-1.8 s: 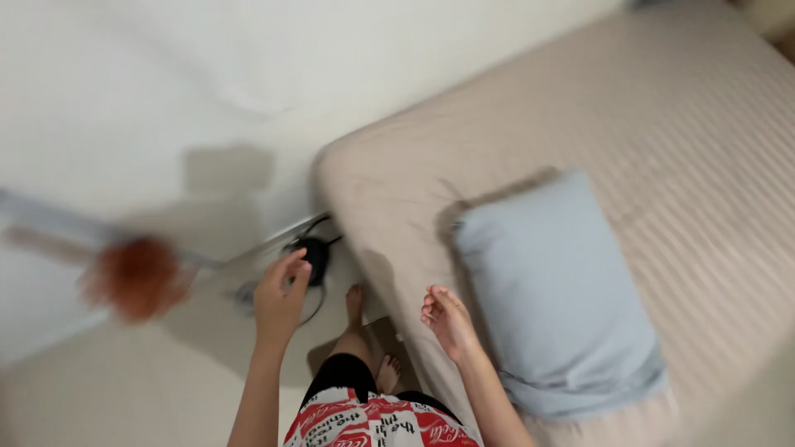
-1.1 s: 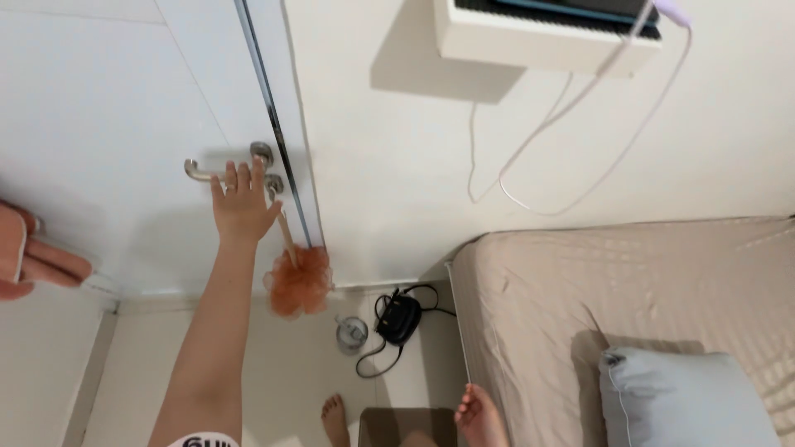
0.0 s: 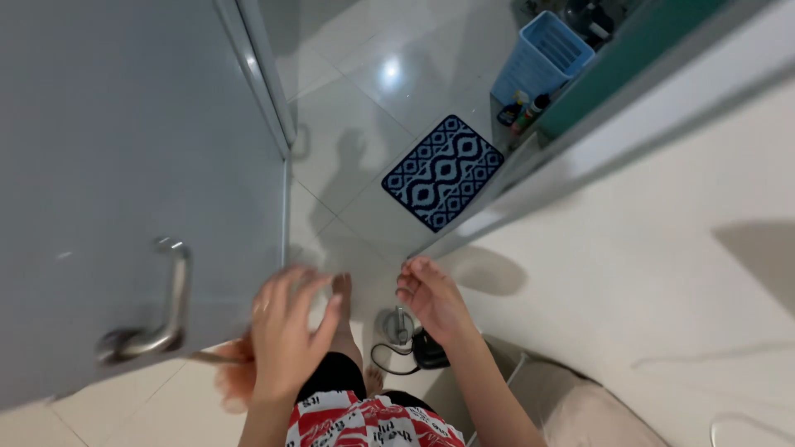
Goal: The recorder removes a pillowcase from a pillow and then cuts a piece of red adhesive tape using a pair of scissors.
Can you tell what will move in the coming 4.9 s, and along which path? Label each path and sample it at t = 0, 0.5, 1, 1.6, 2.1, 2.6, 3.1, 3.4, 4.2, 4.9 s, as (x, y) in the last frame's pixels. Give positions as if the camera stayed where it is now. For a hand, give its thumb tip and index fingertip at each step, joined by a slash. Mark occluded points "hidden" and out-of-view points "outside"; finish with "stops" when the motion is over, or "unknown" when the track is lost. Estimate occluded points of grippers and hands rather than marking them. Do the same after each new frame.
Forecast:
left hand: (336, 299)/(324, 279) (322, 31)/(330, 37) outside outside outside outside outside outside outside outside
right hand: (421, 264)/(414, 267) (400, 73)/(393, 71) outside outside outside outside outside outside outside outside

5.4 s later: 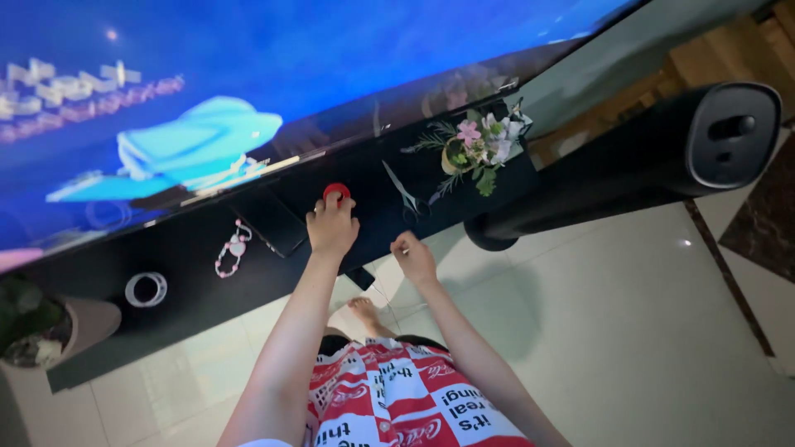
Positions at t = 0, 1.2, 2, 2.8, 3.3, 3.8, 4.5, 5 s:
red tape roll: (337, 195) (370, 295) (378, 313) hidden hidden hidden hidden hidden
left hand: (354, 220)/(351, 204) (340, 250)/(350, 282) (379, 304)/(346, 316) (395, 313)/(395, 310) (392, 309)/(389, 306) (389, 285)/(395, 252) (364, 286)/(378, 244) (373, 309)/(383, 269)
right hand: (393, 244)/(400, 241) (400, 311)/(401, 316) (404, 318)/(401, 319) (395, 297)/(376, 283) (396, 276)/(367, 271) (392, 258)/(362, 261) (364, 278)/(332, 287) (365, 291)/(345, 299)

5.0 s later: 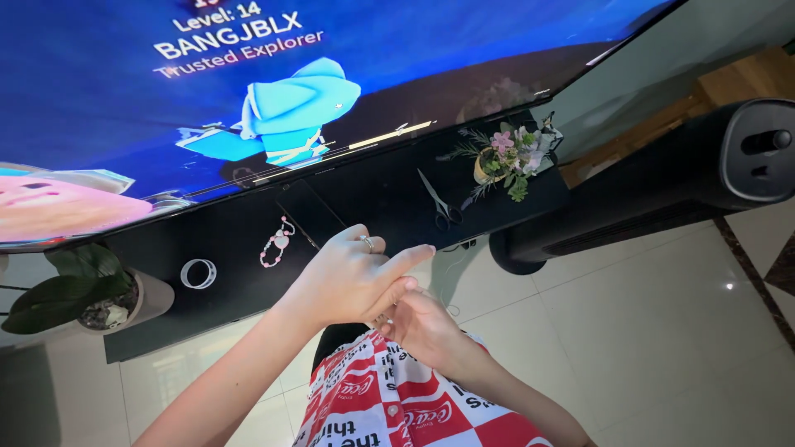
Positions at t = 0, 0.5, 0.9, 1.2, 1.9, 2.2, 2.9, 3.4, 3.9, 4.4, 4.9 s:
red tape roll: hidden hidden hidden hidden (395, 289) (394, 290) (403, 313) (380, 278) (392, 276) (391, 286) (367, 290)
left hand: (415, 284)/(425, 250) (420, 281)/(424, 246) (389, 268)/(392, 240) (394, 272)/(393, 233) (406, 290)/(406, 271) (403, 282)/(399, 272) (407, 297)/(411, 306) (372, 264)/(382, 250) (385, 255)/(398, 235) (388, 256)/(401, 243) (354, 244)/(371, 235)
right hand: (402, 281)/(383, 288) (406, 278)/(397, 289) (397, 275)/(392, 287) (400, 271)/(387, 280) (408, 287)/(406, 280) (406, 285)/(407, 277) (408, 296)/(407, 292) (407, 290)/(395, 280) (388, 304)/(391, 284) (391, 287)/(380, 290) (406, 284)/(392, 274)

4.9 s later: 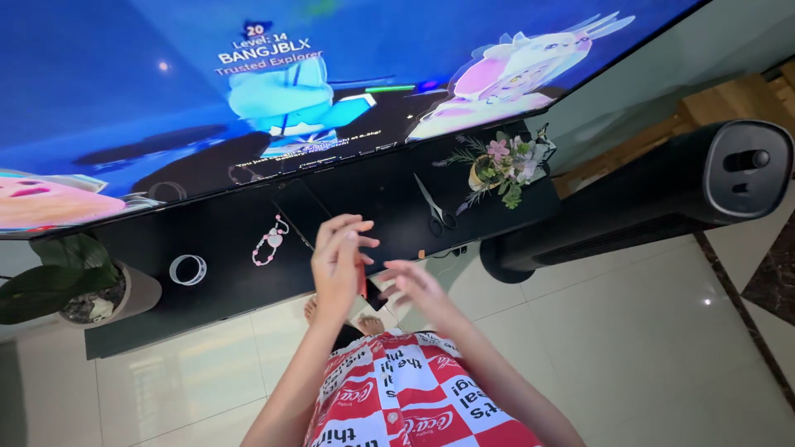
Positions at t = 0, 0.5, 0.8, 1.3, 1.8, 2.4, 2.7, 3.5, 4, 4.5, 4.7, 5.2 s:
red tape roll: (361, 281) (342, 285) (336, 279) (344, 257) (372, 265) (382, 252) (377, 241) (378, 223) stops
black-handled scissors: (435, 209) (432, 210) (437, 213) (410, 268) (425, 256) (427, 249) (423, 240) (483, 230) (457, 256) (467, 251) (470, 244) (447, 226)
cut piece of red tape: hidden hidden hidden hidden hidden hidden hidden (418, 212) (409, 254) (420, 247) stops
left hand: (350, 234)/(368, 225) (322, 230)/(346, 222) (322, 222)/(343, 216) (341, 204)/(358, 200) (387, 214)/(404, 216) (405, 208)/(414, 215) (401, 201)/(407, 204) (421, 227)/(439, 202) (407, 268)/(441, 250) (409, 267)/(446, 232) (409, 268)/(451, 229) (411, 270)/(444, 228)
right hand: (399, 277)/(386, 268) (438, 226)/(445, 211) (436, 233)/(446, 217) (418, 302)/(421, 268) (427, 289)/(433, 256) (424, 274)/(430, 254) (418, 264)/(429, 251) (467, 256)/(458, 225) (482, 302)/(422, 260) (488, 297)/(417, 256) (495, 293)/(422, 256) (452, 255)/(416, 252)

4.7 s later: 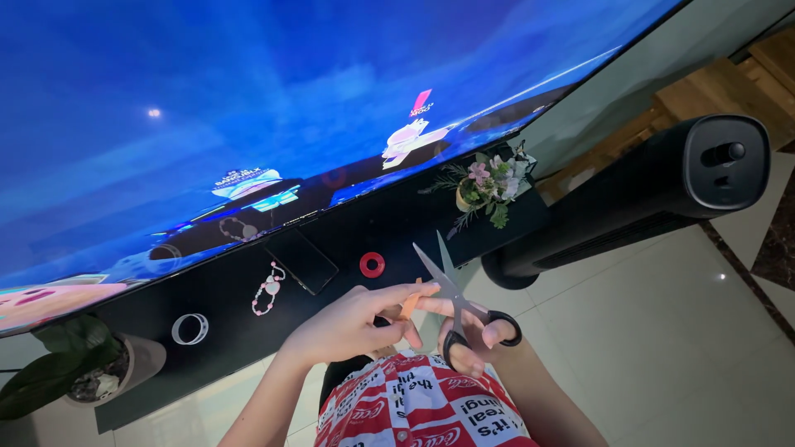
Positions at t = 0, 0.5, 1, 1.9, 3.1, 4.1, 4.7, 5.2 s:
black-handled scissors: (456, 297) (434, 273) (429, 286) (425, 298) (422, 308) (418, 303) (416, 304) (418, 296)
cut piece of red tape: (409, 304) (408, 301) (407, 303) (402, 323) (390, 319) (394, 319) (393, 323) (390, 315)
left hand: (399, 328)/(436, 282) (403, 325)/(431, 276) (410, 328)/(418, 279) (405, 338)/(403, 282) (389, 328)/(392, 318) (396, 326)/(387, 305) (380, 314)/(369, 287) (362, 327)/(335, 293)
right hand: (489, 339)/(413, 307) (444, 299)/(409, 297) (428, 304)/(409, 303) (416, 318)/(410, 323) (422, 336)/(397, 317) (422, 328)/(393, 316) (418, 329)/(390, 328) (422, 317)/(390, 317)

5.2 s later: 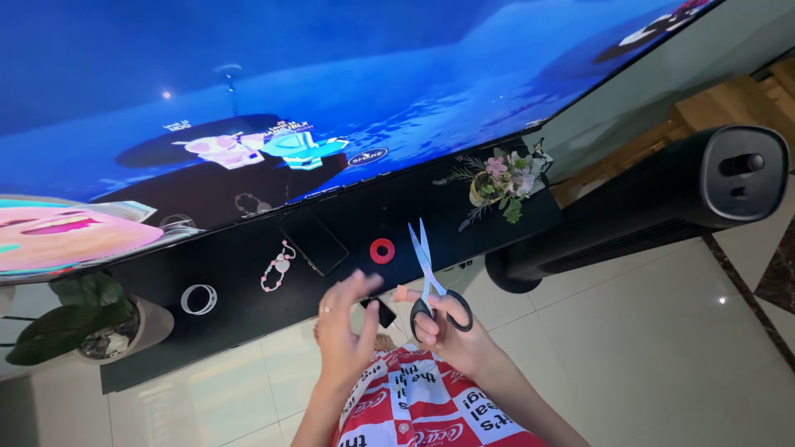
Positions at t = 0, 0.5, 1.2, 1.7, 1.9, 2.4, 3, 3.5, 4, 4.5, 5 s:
black-handled scissors: (430, 277) (418, 282) (437, 269) (440, 282) (446, 282) (418, 274) (422, 314) (390, 295) (382, 293) (418, 326) (422, 326)
cut piece of red tape: (401, 293) (397, 302) (404, 288) (400, 296) (406, 296) (451, 254) (436, 270) (417, 277) (452, 259) (412, 272) (413, 256)
left hand: (374, 301)/(350, 266) (390, 304)/(384, 272) (402, 302)/(370, 250) (396, 300)/(374, 256) (400, 306)/(384, 261) (429, 318)/(418, 279) (395, 293)/(398, 275) (403, 301)/(417, 288) (389, 295)/(398, 275) (427, 331)/(434, 324) (429, 330)/(436, 342)
right hand: (433, 297)/(400, 296) (424, 308)/(402, 314) (442, 288)/(400, 286) (454, 312)/(401, 298) (459, 317)/(405, 299) (427, 322)/(447, 251) (425, 348)/(441, 263) (420, 345)/(419, 279) (435, 305)/(441, 267) (442, 298)/(420, 262) (446, 268)/(415, 251)

